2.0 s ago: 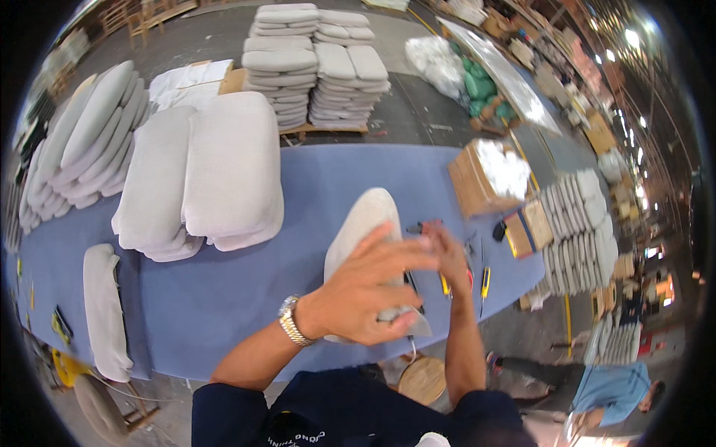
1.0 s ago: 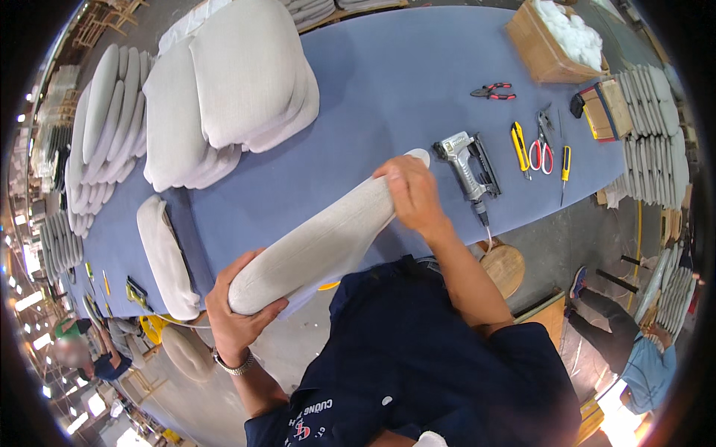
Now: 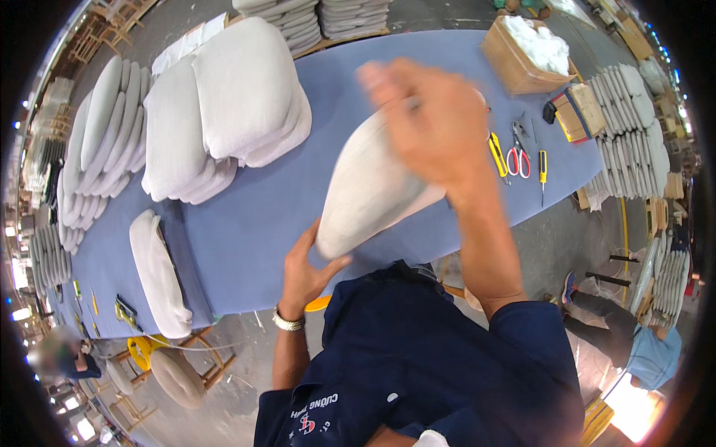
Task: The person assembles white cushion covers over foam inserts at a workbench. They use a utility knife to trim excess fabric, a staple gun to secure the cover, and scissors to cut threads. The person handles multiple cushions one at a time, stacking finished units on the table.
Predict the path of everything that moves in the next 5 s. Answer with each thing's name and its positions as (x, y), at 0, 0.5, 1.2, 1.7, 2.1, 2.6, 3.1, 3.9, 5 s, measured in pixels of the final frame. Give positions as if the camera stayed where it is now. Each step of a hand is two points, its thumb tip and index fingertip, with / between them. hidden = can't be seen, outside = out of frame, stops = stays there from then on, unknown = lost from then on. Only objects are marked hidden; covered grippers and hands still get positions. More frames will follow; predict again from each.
grey fabric-covered cushion: (375, 184) (302, 233) (280, 232) (267, 238) (254, 221) (286, 239) (378, 212) (392, 205) (425, 174)
left hand: (347, 259)/(323, 223) (263, 273)/(242, 223) (268, 258)/(217, 194) (244, 218)/(227, 205) (229, 216)/(210, 195) (191, 234)/(200, 194) (354, 88)/(377, 109) (380, 128)/(389, 107) (406, 123)/(409, 128)
right hand: (361, 83)/(384, 101) (379, 185)/(366, 140) (322, 191)/(306, 189) (251, 190)/(246, 183) (245, 208)/(236, 197) (283, 226)/(277, 208) (385, 152)/(376, 153) (390, 149)/(395, 149) (406, 130)/(415, 145)

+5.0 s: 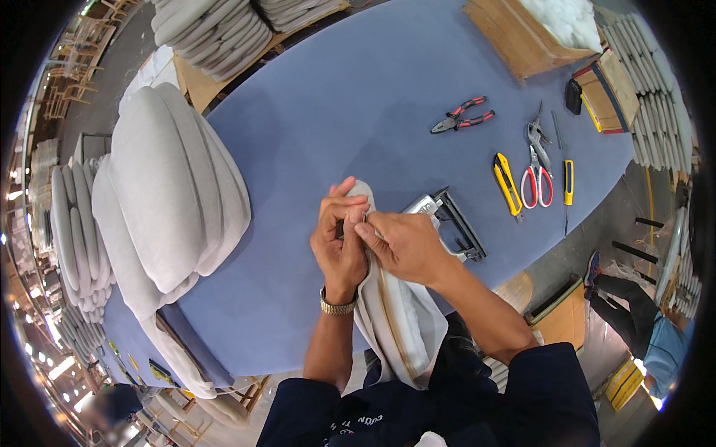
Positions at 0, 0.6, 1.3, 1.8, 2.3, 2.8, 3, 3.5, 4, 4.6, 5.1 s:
grey fabric-covered cushion: (389, 293) (379, 298) (373, 297) (370, 288) (359, 277) (346, 274) (340, 270) (343, 280) (362, 277) (364, 274) (369, 290)
silver pneumatic staple gun: (447, 225) (447, 225) (447, 225) (436, 225) (428, 235) (413, 238) (425, 221) (402, 202) (410, 206) (423, 210) (389, 211)
left hand: (357, 208)/(365, 210) (349, 227)/(358, 230) (361, 205)/(351, 170) (357, 224)/(345, 176) (363, 227)/(347, 172) (360, 229)/(344, 173) (358, 231)/(345, 170) (325, 183)/(350, 169) (342, 147)/(365, 177) (346, 153)/(362, 181) (337, 152)/(358, 172)
right hand: (356, 228)/(376, 235) (359, 254)/(379, 260) (360, 259)/(368, 254) (428, 245)/(428, 200) (419, 259)/(390, 190) (403, 264)/(366, 200) (405, 268)/(375, 190) (381, 258)/(362, 180) (376, 250)/(355, 180) (379, 243)/(360, 181) (402, 231)/(358, 183)

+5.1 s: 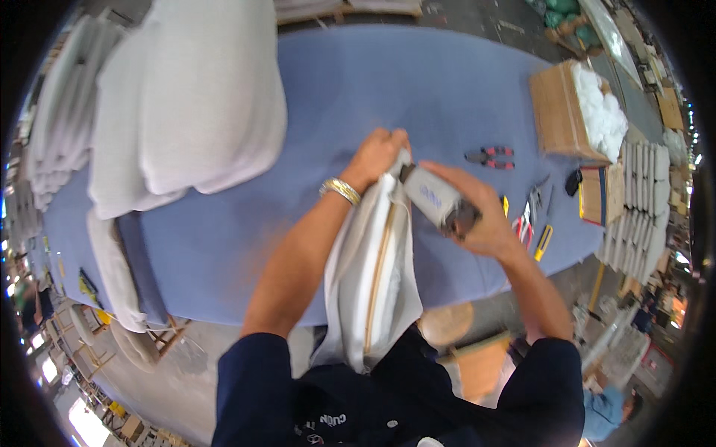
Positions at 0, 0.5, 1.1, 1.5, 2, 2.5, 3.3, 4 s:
grey fabric-covered cushion: (373, 263) (391, 313) (412, 279) (348, 272) (359, 305) (361, 301) (361, 296) (364, 283)
silver pneumatic staple gun: (439, 199) (450, 241) (454, 246) stops
left hand: (404, 132)/(404, 156) (453, 116)/(435, 179) (399, 305)/(369, 251) (331, 309)/(304, 286) outside outside unknown
right hand: (442, 219)/(432, 166) (418, 249)/(432, 201) (452, 251)/(447, 237) (415, 268)/(398, 246) (401, 245)/(394, 246) (404, 247)/(391, 241) (410, 239)/(397, 232) (421, 217)/(412, 210)

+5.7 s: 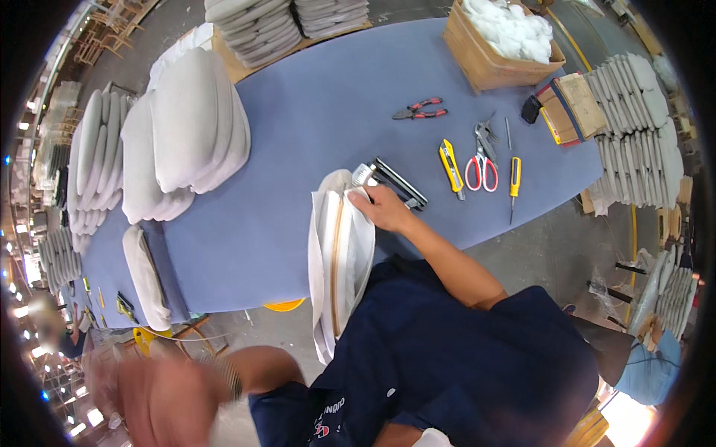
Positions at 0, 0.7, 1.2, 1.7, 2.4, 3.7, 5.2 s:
grey fabric-covered cushion: (340, 259) (260, 257) (290, 245) (283, 234) (257, 219) (250, 248) (254, 239)
red-and-white handled scissors: (481, 167) (481, 167) (481, 167) (481, 167) (481, 171) (296, 256) (292, 260)
right hand: (350, 194)/(354, 204) (238, 224)/(261, 230) (260, 200)/(274, 200) (467, 181)/(470, 175) (482, 178)/(487, 163) (321, 294)/(296, 254) (295, 287)/(288, 255)

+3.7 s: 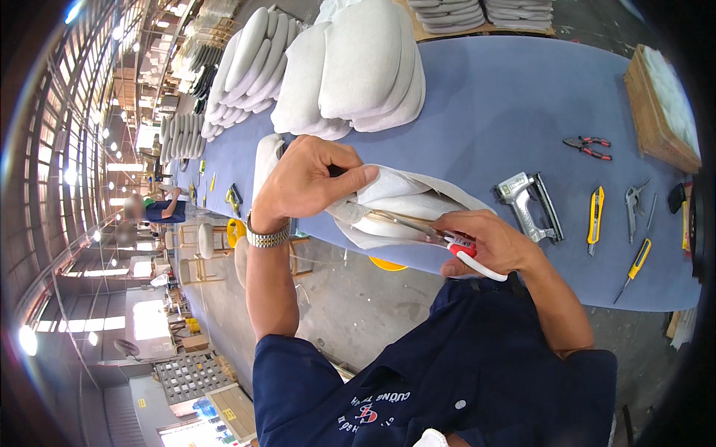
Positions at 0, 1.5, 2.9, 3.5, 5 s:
grey fabric-covered cushion: (397, 210) (405, 204) (392, 200) (389, 210) (380, 203)
red-and-white handled scissors: (439, 237) (433, 239) (427, 232) (423, 227) (414, 217)
left hand: (372, 173)/(346, 184) (382, 163)/(355, 179) (365, 150)/(356, 172) (355, 146)/(350, 177) (366, 117)/(354, 159)
right hand: (440, 280)/(433, 232) (419, 262)/(426, 230) (430, 265)/(429, 237) (420, 257)/(411, 232) (407, 241)/(412, 235)

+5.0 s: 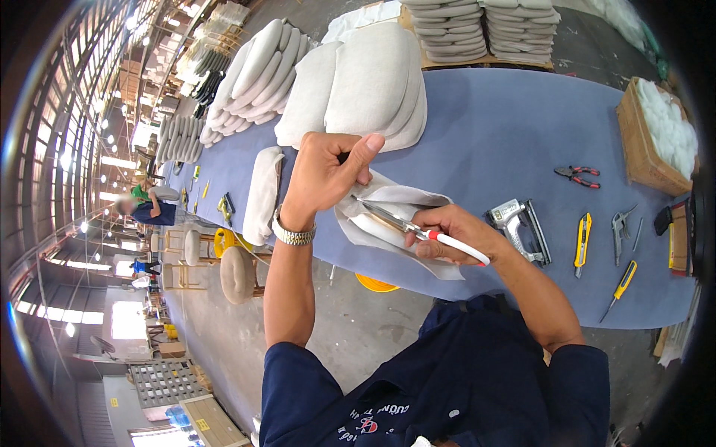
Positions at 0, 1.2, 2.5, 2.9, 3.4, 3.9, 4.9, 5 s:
grey fabric-covered cushion: (386, 218) (421, 197) (428, 208) (409, 216) (408, 211) (425, 205) (426, 220) (438, 228)
red-and-white handled scissors: (418, 231) (455, 233) (595, 219) stops
left hand: (381, 136)/(363, 174) (403, 90)/(390, 137) (480, 110)/(436, 143) (481, 144)/(435, 159) (494, 145)/(468, 158) (483, 98)/(452, 124) (489, 143)/(444, 159) (507, 159)/(457, 171)
right hand: (409, 255)/(411, 251) (443, 256)/(448, 226) unknown

